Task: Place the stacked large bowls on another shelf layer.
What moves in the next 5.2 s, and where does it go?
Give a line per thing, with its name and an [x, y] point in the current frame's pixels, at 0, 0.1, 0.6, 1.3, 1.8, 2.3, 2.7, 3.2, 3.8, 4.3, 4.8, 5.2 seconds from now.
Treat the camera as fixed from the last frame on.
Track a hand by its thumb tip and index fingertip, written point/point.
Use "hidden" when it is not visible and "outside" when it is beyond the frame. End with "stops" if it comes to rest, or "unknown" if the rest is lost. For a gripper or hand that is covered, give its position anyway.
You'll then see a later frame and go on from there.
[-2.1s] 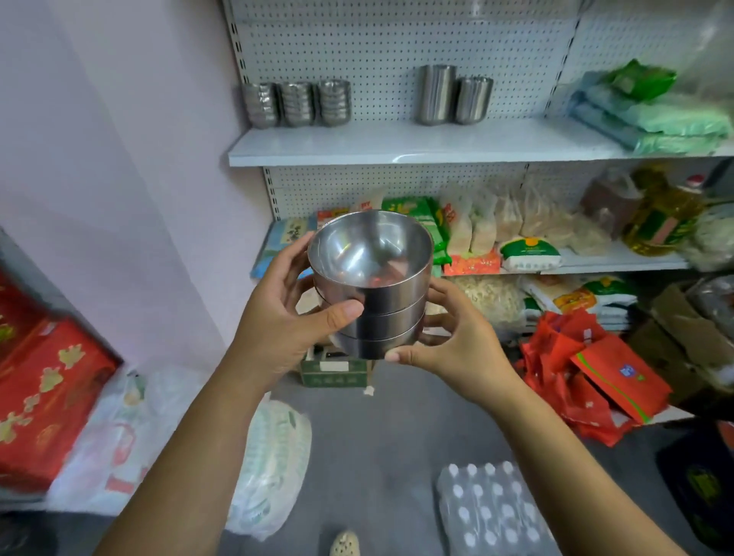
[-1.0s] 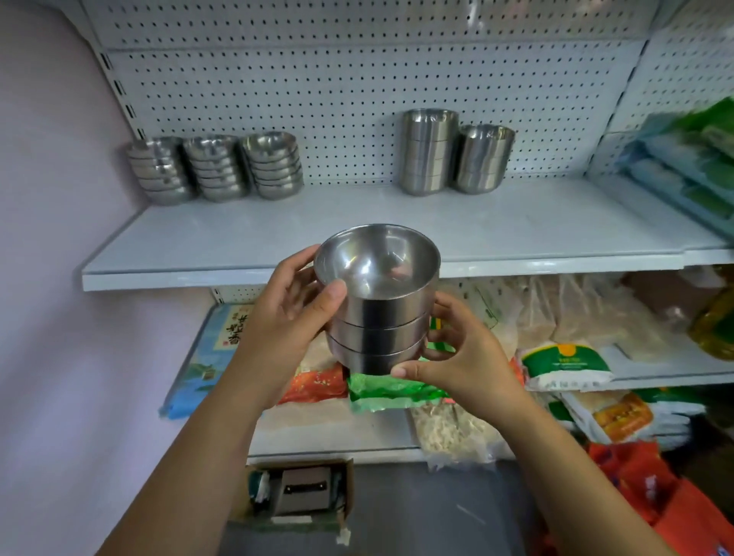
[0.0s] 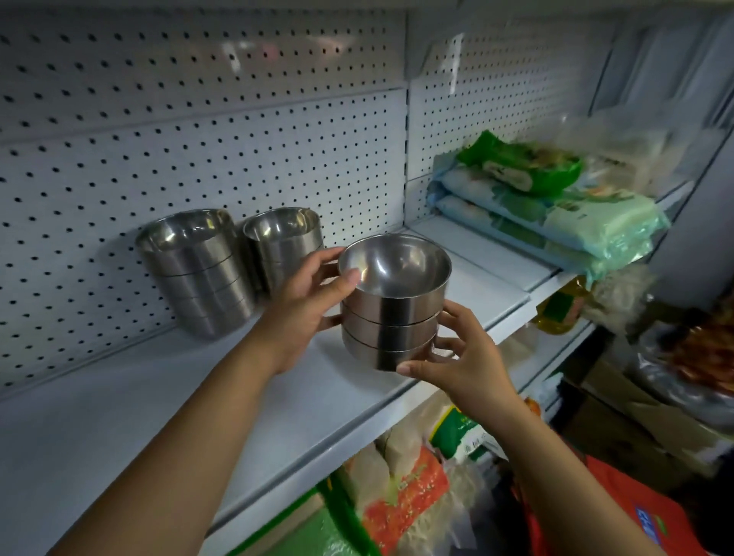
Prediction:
stack of three large steel bowls: [392, 300] [398, 288] [407, 279] [402, 259] [376, 233] [367, 221] [363, 222] [371, 229] hidden hidden hidden hidden
left hand: [357, 272]/[353, 249] [368, 268]/[360, 245] [385, 268]/[367, 250] [371, 266]/[365, 255] [349, 229]/[348, 228] [339, 225]/[341, 211] [339, 237]/[337, 208] [347, 325]/[323, 293] outside unknown
right hand: [398, 371]/[429, 300] [403, 359]/[430, 291] [415, 342]/[429, 284] [391, 318]/[414, 245] [366, 277]/[388, 225] [358, 263]/[379, 216] [357, 263]/[381, 215] [379, 313]/[381, 275] outside unknown

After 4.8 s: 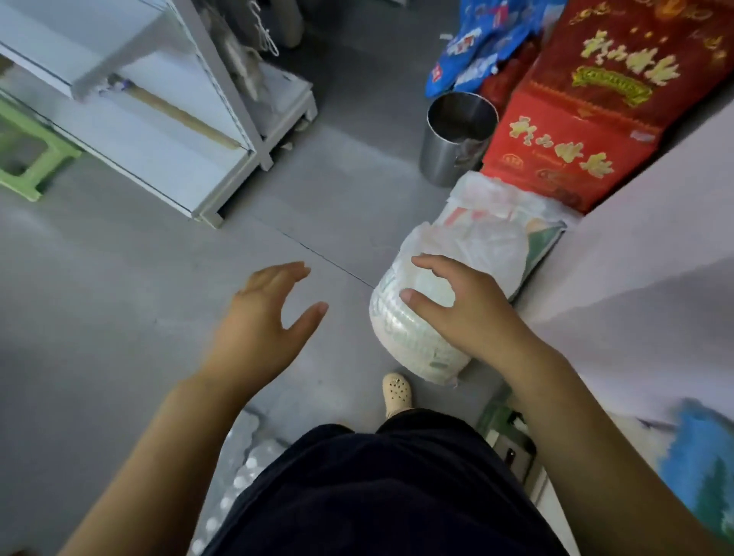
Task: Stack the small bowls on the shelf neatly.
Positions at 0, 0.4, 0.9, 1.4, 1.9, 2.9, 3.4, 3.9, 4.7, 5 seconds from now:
left hand: [324, 305]/[309, 269] [178, 282]/[149, 262] outside outside outside outside outside outside outside outside
right hand: [404, 290]/[411, 256] [250, 246]/[246, 220] outside outside outside outside outside outside outside outside

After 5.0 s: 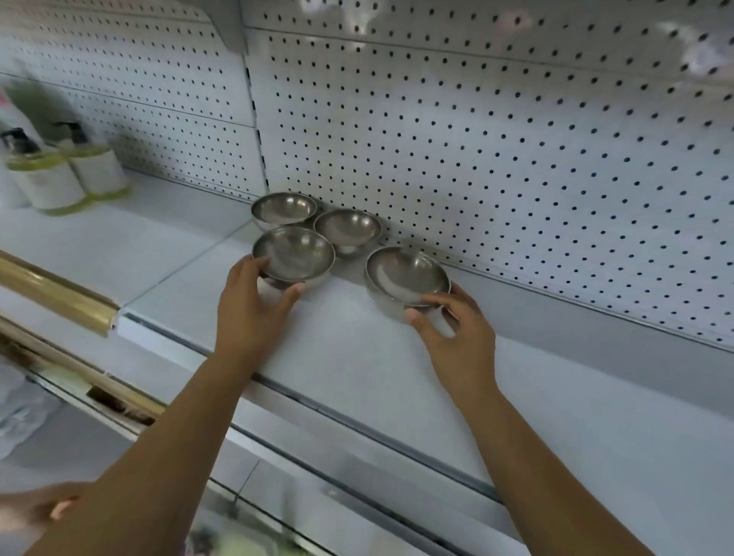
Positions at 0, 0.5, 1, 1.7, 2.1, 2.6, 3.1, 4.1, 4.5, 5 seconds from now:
small steel bowl: [294, 257] [366, 296] [372, 320] [379, 328] [414, 311] [415, 310] [417, 311] [410, 313] [398, 315] [398, 316]
small steel bowl: [407, 279] [417, 261] [393, 281] [386, 293] [420, 283] [422, 281] [422, 281] [412, 300] [400, 303] [402, 305]
small steel bowl: [347, 230] [347, 230] [347, 230] [347, 230] [347, 230] [348, 232] [395, 217] [419, 267] [408, 268] [409, 269]
left hand: [301, 289]/[270, 264] [371, 332]/[345, 291] [373, 343]/[336, 285] [327, 295]/[350, 302] [332, 246]/[310, 233] [342, 249]/[331, 241] [367, 245]/[359, 224] [360, 253]/[350, 229] [308, 239]/[277, 215] [297, 231]/[287, 226]
right hand: [407, 312]/[420, 299] [431, 298]/[444, 282] [403, 316]/[415, 292] [377, 345]/[426, 272] [402, 324]/[453, 271] [407, 325]/[457, 271] [407, 324]/[453, 277] [403, 321]/[451, 276] [393, 324]/[440, 274] [391, 323]/[439, 274]

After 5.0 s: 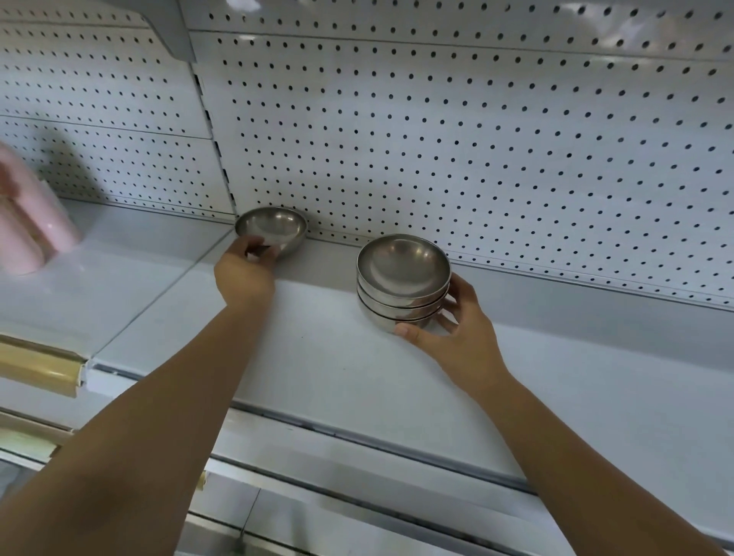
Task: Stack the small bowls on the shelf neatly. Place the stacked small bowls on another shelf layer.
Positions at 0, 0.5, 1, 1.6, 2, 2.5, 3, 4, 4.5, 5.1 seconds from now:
small steel bowl: [400, 321] [403, 321] [402, 323] [408, 325] [522, 377] outside hidden hidden hidden hidden
small steel bowl: [401, 308] [404, 309] [404, 311] [409, 313] [524, 366] outside hidden hidden hidden hidden
small steel bowl: [403, 271] [405, 273] [405, 299] [412, 301] [536, 356] outside hidden hidden hidden hidden
small steel bowl: [272, 230] [371, 210] [409, 258] [414, 261] [551, 307] outside hidden hidden hidden hidden
left hand: [278, 246]/[266, 242] [338, 240]/[332, 222] [379, 281]/[375, 258] [392, 297]/[368, 241] [512, 346]/[497, 275] outside unknown
right hand: [397, 331]/[435, 272] [395, 332]/[437, 273] [398, 332]/[438, 273] [408, 338]/[438, 286] [518, 395]/[567, 316] outside unknown

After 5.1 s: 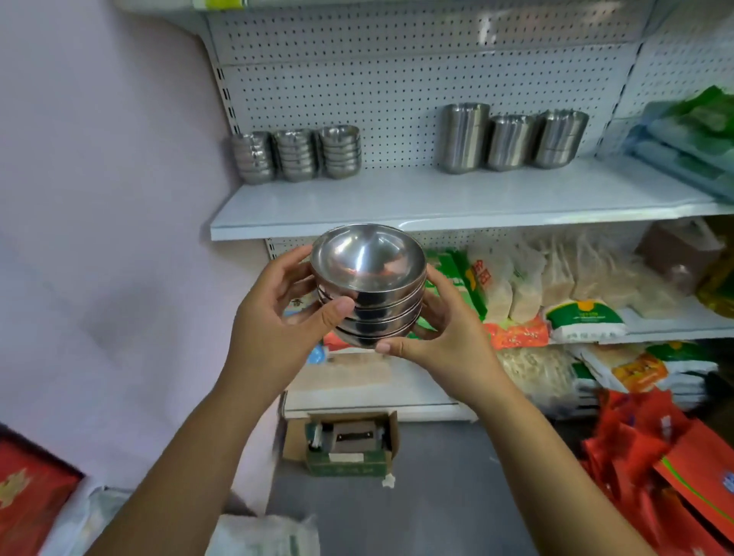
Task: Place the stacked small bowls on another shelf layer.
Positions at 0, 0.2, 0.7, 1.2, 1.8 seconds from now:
small steel bowl: [369, 338] [373, 272] [394, 192] [400, 172] [400, 166]
small steel bowl: [369, 326] [374, 262] [393, 185] [398, 167] [399, 162]
small steel bowl: [369, 312] [374, 252] [392, 178] [397, 162] [398, 156]
small steel bowl: [369, 264] [377, 213] [389, 154] [393, 148] [394, 141]
left hand: [349, 307]/[319, 247] [360, 237]/[339, 195] [383, 167]/[363, 147] [394, 159]/[376, 141] [391, 152]/[380, 137]
right hand: [381, 356]/[411, 268] [384, 289]/[413, 223] [400, 204]/[411, 159] [402, 184]/[409, 152] [400, 174]/[404, 147]

